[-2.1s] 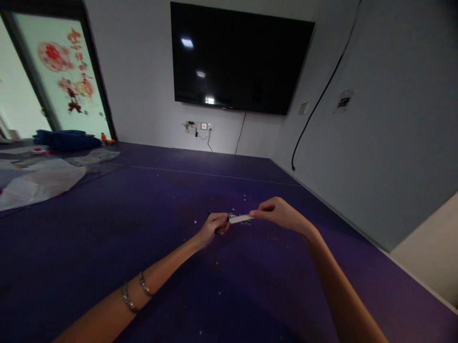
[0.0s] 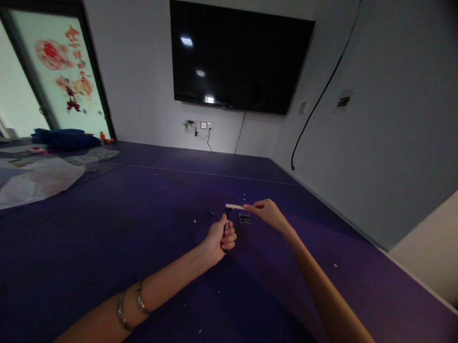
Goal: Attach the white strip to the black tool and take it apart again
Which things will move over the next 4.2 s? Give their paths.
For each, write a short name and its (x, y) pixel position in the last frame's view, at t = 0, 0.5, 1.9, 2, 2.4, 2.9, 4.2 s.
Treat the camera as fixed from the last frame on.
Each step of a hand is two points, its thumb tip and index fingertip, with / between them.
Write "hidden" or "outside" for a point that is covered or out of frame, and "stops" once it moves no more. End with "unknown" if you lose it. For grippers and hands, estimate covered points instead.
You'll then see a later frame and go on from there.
black and silver razor handle: (228, 225) (226, 224) (222, 217) stops
long white strip: (242, 208) (238, 209) (253, 203) (251, 210) (238, 237) stops
left hand: (226, 215)/(231, 225) (224, 216)/(229, 225) (221, 206)/(225, 218) stops
right hand: (245, 205)/(252, 216) (242, 206)/(247, 217) (250, 203)/(248, 212) (248, 209)/(247, 217) (238, 226)/(240, 230) (243, 216)/(244, 220) (252, 213)/(245, 209)

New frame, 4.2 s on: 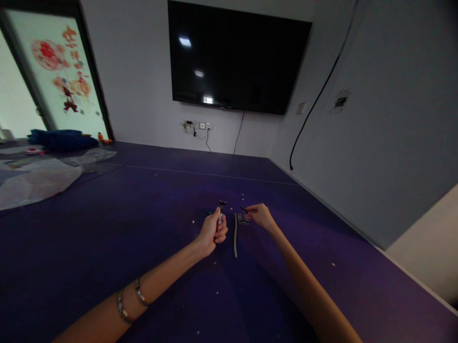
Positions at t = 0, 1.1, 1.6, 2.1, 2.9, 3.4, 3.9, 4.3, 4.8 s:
black and silver razor handle: (220, 219) (233, 222) (233, 223) (233, 223) (235, 226) (233, 225) (231, 225) (221, 211) (221, 211)
dark razor cartridge: (244, 210) (234, 204) (234, 205) (234, 205) (234, 207) (235, 206) (235, 204) (220, 191) (223, 190)
left hand: (221, 207)/(224, 219) (238, 224)/(236, 223) (239, 224)/(236, 224) (240, 225)/(236, 224) (241, 225)/(238, 225) (240, 224)/(236, 225) (237, 220)/(236, 221) (223, 204)/(228, 204) (218, 200)/(222, 201)
right hand: (250, 213)/(244, 209) (242, 207)/(234, 205) (243, 207)/(233, 206) (243, 207)/(234, 207) (243, 208)/(234, 211) (243, 207)/(234, 210) (241, 206)/(234, 203) (235, 212)/(233, 218) (222, 214)/(223, 222)

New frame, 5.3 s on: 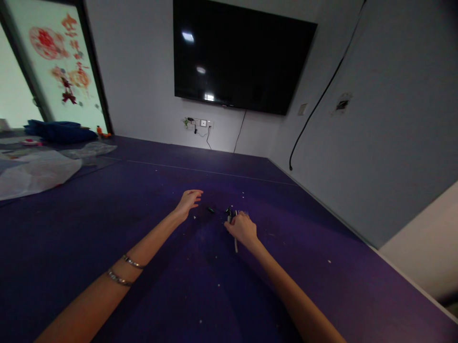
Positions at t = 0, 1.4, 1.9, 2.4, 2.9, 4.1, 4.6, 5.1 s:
black and silver razor handle: (230, 217) (229, 227) stops
dark razor cartridge: (210, 210) (210, 210) (221, 205) (229, 209) (232, 207) (230, 210) (244, 207) (246, 212)
left hand: (201, 192)/(204, 193) (213, 212)/(211, 208) (223, 208)/(224, 199) (232, 213)/(235, 201) (228, 208)/(236, 203) (225, 213)/(228, 214) (233, 214)/(233, 202) (241, 219)/(243, 206)
right hand: (226, 222)/(232, 226) (263, 217)/(263, 214) (253, 207)/(252, 204) (235, 207)/(235, 202) (234, 210)/(234, 204) (237, 212)/(233, 211) (249, 209)/(247, 209) (251, 213)/(247, 212)

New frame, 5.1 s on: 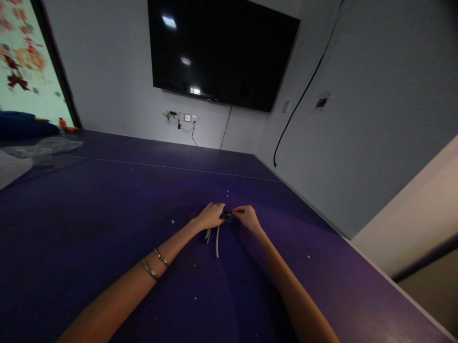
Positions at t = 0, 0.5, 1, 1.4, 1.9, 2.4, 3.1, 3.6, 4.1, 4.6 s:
black and silver razor handle: (208, 234) (208, 234) (208, 234) (208, 234) (208, 234) (209, 225) (216, 218) (250, 225) (272, 228) (271, 230)
dark razor cartridge: hidden hidden hidden hidden hidden hidden (219, 199) (248, 205) (262, 216) (263, 217)
right hand: (234, 213)/(231, 212) (232, 214)/(229, 213) (232, 215)/(228, 214) (239, 212)/(235, 209) (242, 213)/(239, 209) (242, 214)/(239, 209) (219, 216)/(218, 214) (249, 218)/(247, 218) (271, 225)/(269, 226) (272, 226)/(270, 226)

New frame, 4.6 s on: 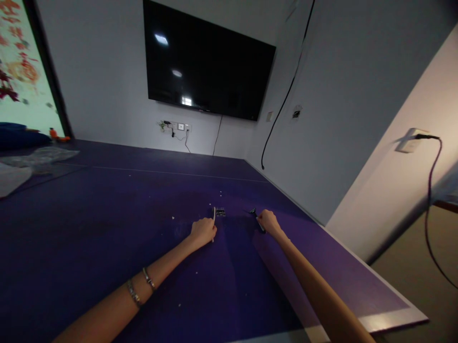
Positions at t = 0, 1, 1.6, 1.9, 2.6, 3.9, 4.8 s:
long white strip: (214, 222) (247, 207) (263, 217) (256, 213) stops
clear razor cartridge tray: (220, 212) (220, 212) (220, 212) (219, 213) (223, 214) (278, 221) (275, 220)
left hand: (214, 226)/(211, 230) (226, 221)/(220, 226) (216, 216)/(211, 213) (218, 218)/(217, 208) (222, 219)/(223, 210) (208, 220)/(210, 213) (168, 214)/(168, 207)
right hand: (260, 219)/(259, 220) (250, 206)/(248, 206) (268, 219)/(266, 222) (268, 220)/(267, 222) (243, 221)/(241, 213) (283, 226)/(275, 216) (229, 220)/(229, 210)

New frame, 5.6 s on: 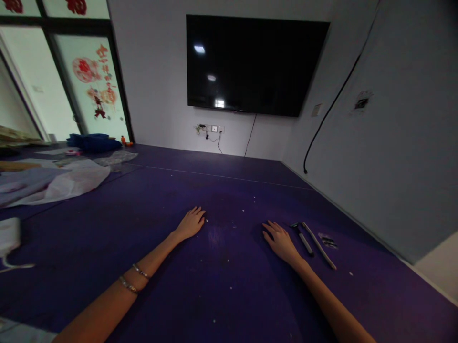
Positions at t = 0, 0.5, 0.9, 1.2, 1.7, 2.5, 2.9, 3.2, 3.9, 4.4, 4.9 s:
black and silver razor handle: (305, 242) (305, 242) (305, 242) (305, 242) (303, 237) (267, 222) (255, 225) (242, 227) (221, 218) (221, 214) (223, 214)
dark razor cartridge: (294, 226) (294, 226) (294, 226) (294, 226) (294, 225) (261, 210) (249, 213) (241, 212) (229, 208) (222, 206) (224, 205)
right hand: (264, 233)/(262, 225) (265, 233)/(263, 225) (278, 226)/(274, 219) (306, 236)/(305, 239) (308, 245)/(307, 250) (272, 228)/(269, 232) (258, 231)/(257, 231) (253, 230)/(252, 231) (261, 233)/(259, 240) (300, 230)/(295, 228) (316, 240)/(322, 247)

